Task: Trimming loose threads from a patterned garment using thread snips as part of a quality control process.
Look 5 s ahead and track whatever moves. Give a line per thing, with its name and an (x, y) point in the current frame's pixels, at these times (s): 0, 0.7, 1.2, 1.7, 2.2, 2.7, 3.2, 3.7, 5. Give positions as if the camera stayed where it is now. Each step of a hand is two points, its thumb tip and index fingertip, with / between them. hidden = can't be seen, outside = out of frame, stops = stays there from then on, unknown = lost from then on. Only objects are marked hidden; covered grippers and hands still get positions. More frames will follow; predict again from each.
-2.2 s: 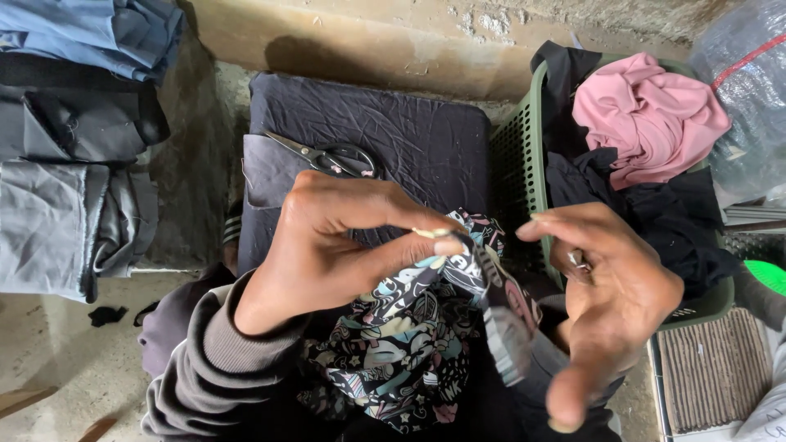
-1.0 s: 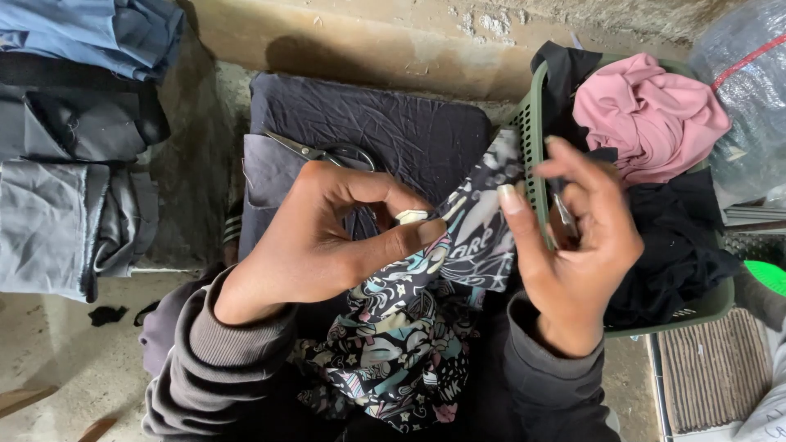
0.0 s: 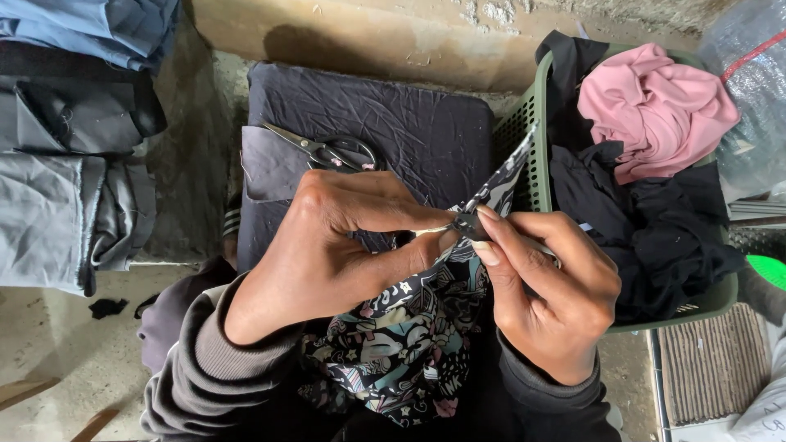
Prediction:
small metal thread snips: (489, 232) (485, 232) (493, 233) (492, 235) (487, 233) (488, 231) (578, 208) (507, 249) (513, 261)
left hand: (447, 241)/(461, 219) (445, 239)/(459, 221) (449, 237)/(459, 226) (451, 241)/(461, 229) (446, 239)/(459, 221) (449, 237)/(460, 223) (444, 232)/(456, 224) (417, 179)/(399, 148) (423, 256)/(434, 259)
right hand: (487, 236)/(484, 215) (481, 231)/(481, 215) (491, 233)/(489, 219) (490, 235)/(490, 217) (482, 233)/(483, 215) (481, 228)/(480, 215) (498, 226)/(535, 161) (466, 218)/(483, 212) (456, 287)/(462, 265)

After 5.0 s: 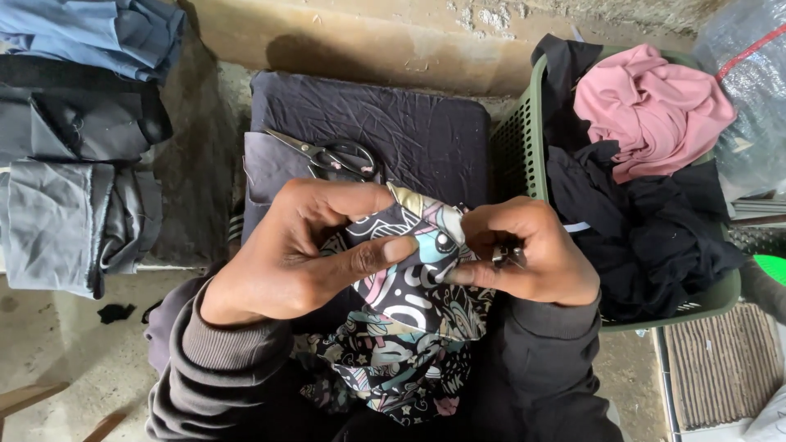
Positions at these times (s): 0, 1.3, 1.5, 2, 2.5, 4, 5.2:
black patterned garment: (399, 307) (410, 306) (411, 288) (415, 269) (397, 257) (402, 280) (405, 281)
small metal thread snips: (506, 254) (543, 250) (553, 247) (533, 227) (496, 231) (536, 251) (619, 235)
left hand: (414, 245)/(425, 248) (471, 264)/(466, 180) (462, 242)/(461, 178) (425, 206)/(393, 62) (389, 160)/(351, 44) (444, 201)/(447, 196) (446, 194)/(450, 192)
right hand: (450, 280)/(457, 259) (484, 200)/(501, 210) (498, 202)/(494, 208) (480, 220)/(469, 196) (429, 226)/(445, 225) (476, 217)/(480, 193) (570, 188)/(555, 201)

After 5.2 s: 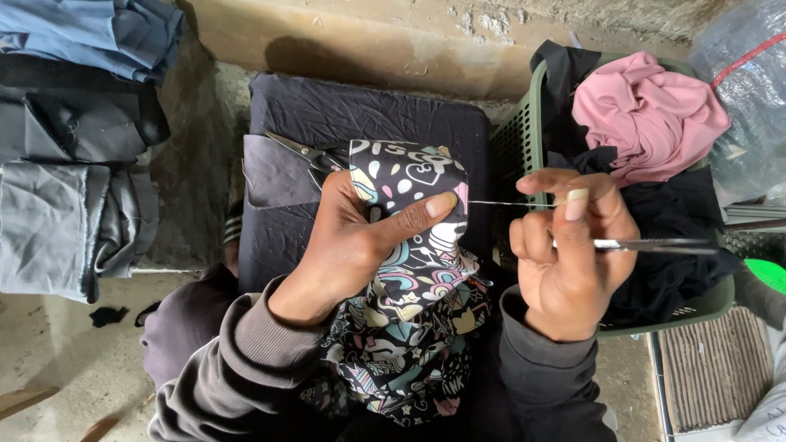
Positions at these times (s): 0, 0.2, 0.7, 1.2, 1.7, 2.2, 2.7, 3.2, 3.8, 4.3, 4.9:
black patterned garment: (408, 289) (407, 288) (405, 290) (408, 290) (406, 289) (406, 289) (398, 290) (401, 280) (397, 286) (392, 273) (388, 270)
small metal thread snips: (620, 244) (614, 238) (544, 239) (580, 236) (642, 224) (554, 187) (537, 197) (524, 195) (516, 241) (522, 208) (477, 234)
left hand: (450, 202)/(454, 200) (450, 198)/(448, 203) (450, 202)/(454, 201) (451, 197)/(452, 201) (445, 188)/(441, 201) (439, 224)/(445, 193) (363, 239)/(367, 194) (336, 224)/(344, 187) (372, 203)/(381, 198) (375, 158)/(382, 167) (332, 97)/(358, 103)
right hand: (573, 197)/(557, 209) (563, 192)/(555, 208) (481, 201)/(483, 213) (519, 199)/(516, 205) (592, 184)/(580, 203) (497, 159)/(498, 125) (482, 212)/(479, 214) (472, 202)/(460, 197) (448, 248)/(448, 204) (452, 189)/(464, 148) (412, 236)/(421, 245)

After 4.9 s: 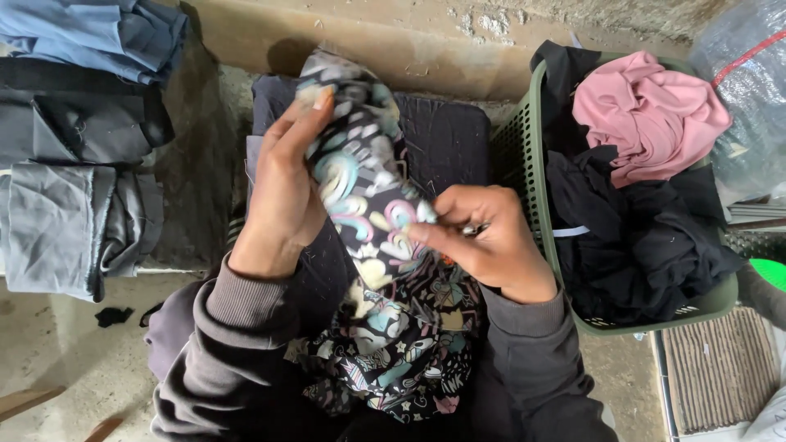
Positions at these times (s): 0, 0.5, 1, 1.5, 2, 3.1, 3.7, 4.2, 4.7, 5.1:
black patterned garment: (387, 264) (403, 274) (424, 248) (411, 272) (414, 283) (417, 289) stops
small metal thread snips: (474, 228) (533, 133) (619, 32) (542, 110) (544, 238) (539, 267) (571, 253) (589, 228) (615, 224) (618, 225)
left hand: (331, 94)/(357, 100) (431, 192)/(374, 104) (450, 205)/(425, 205) (446, 211)/(445, 225) (455, 222)/(464, 191) (460, 232)/(468, 202) (461, 235)/(467, 209) (463, 239)/(472, 212) (466, 248)/(477, 227) (460, 235)/(471, 217)
right hand: (411, 231)/(419, 239) (454, 120)/(452, 142) (517, 10)/outside (493, 69)/(463, 77) (474, 207)/(481, 181) (497, 199)/(500, 209) (536, 188)/(527, 200) (532, 184)/(530, 203) (560, 174)/(554, 188) (562, 174)/(554, 186)

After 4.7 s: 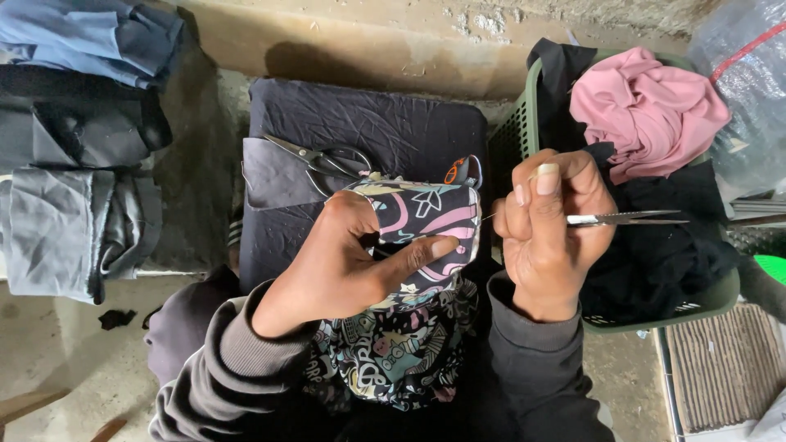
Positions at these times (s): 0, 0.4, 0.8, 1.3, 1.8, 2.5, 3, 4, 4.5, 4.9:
black patterned garment: (403, 295) (403, 291) (403, 282) (393, 261) (391, 257) (386, 254) (381, 255) (383, 261) (396, 247) (404, 245)
small metal thread snips: (602, 220) (605, 220) (574, 207) (499, 150) (504, 139) (516, 136) (460, 178) (548, 161) (537, 169) (506, 180)
left hand: (452, 245)/(463, 224) (446, 232)/(458, 214) (450, 229)/(440, 223) (390, 188)/(409, 199) (414, 268)/(420, 243) (403, 261)/(411, 231) (399, 257)/(403, 211) (398, 135)/(397, 194) (424, 152)/(458, 137) (433, 134)/(412, 180)
right hand: (546, 171)/(541, 184) (547, 170)/(541, 183) (535, 152)/(528, 168) (450, 121)/(447, 147) (459, 117)/(457, 137) (478, 128)/(473, 136) (391, 198)/(399, 173) (507, 143)/(480, 170) (448, 161)/(481, 119) (458, 132)/(466, 137)

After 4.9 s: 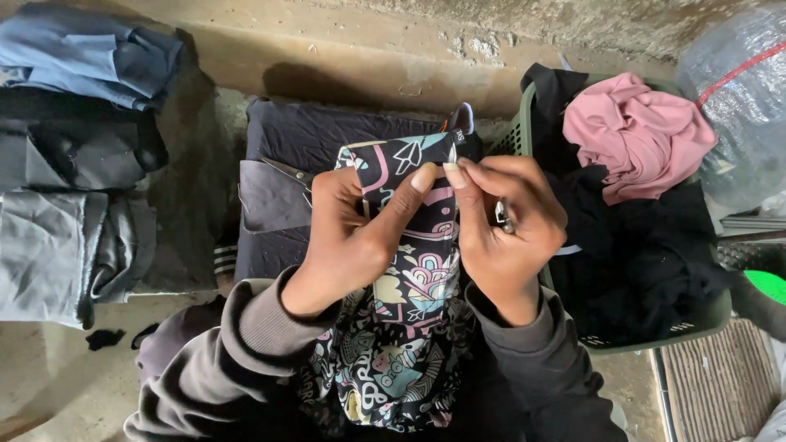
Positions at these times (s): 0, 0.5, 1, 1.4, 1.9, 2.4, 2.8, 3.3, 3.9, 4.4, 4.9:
black patterned garment: (403, 280) (407, 283) (415, 285) (412, 294) (411, 295) (414, 285) stops
small metal thread snips: (504, 215) (510, 213) (526, 215) (544, 205) (556, 205) (564, 187) (539, 229) (549, 247) (542, 243) (535, 237) (540, 230)
left hand: (432, 171)/(411, 216) (435, 177)/(390, 228) (442, 178)/(416, 224) (471, 222)/(464, 206) (472, 226)/(463, 220) (455, 213)/(444, 210) (453, 219)/(448, 212) (450, 206)/(447, 201) (459, 215)/(453, 194) (456, 212)/(450, 201) (457, 208)/(448, 204)
right hand: (456, 167)/(464, 172) (456, 179)/(469, 162) (488, 166)/(485, 182) (497, 171)/(499, 189) (510, 166)/(517, 183) (504, 159)/(522, 138) (471, 223)/(485, 228) (487, 212)/(490, 212) (480, 209)/(479, 213) (486, 204)/(482, 209) (481, 218)/(481, 201)

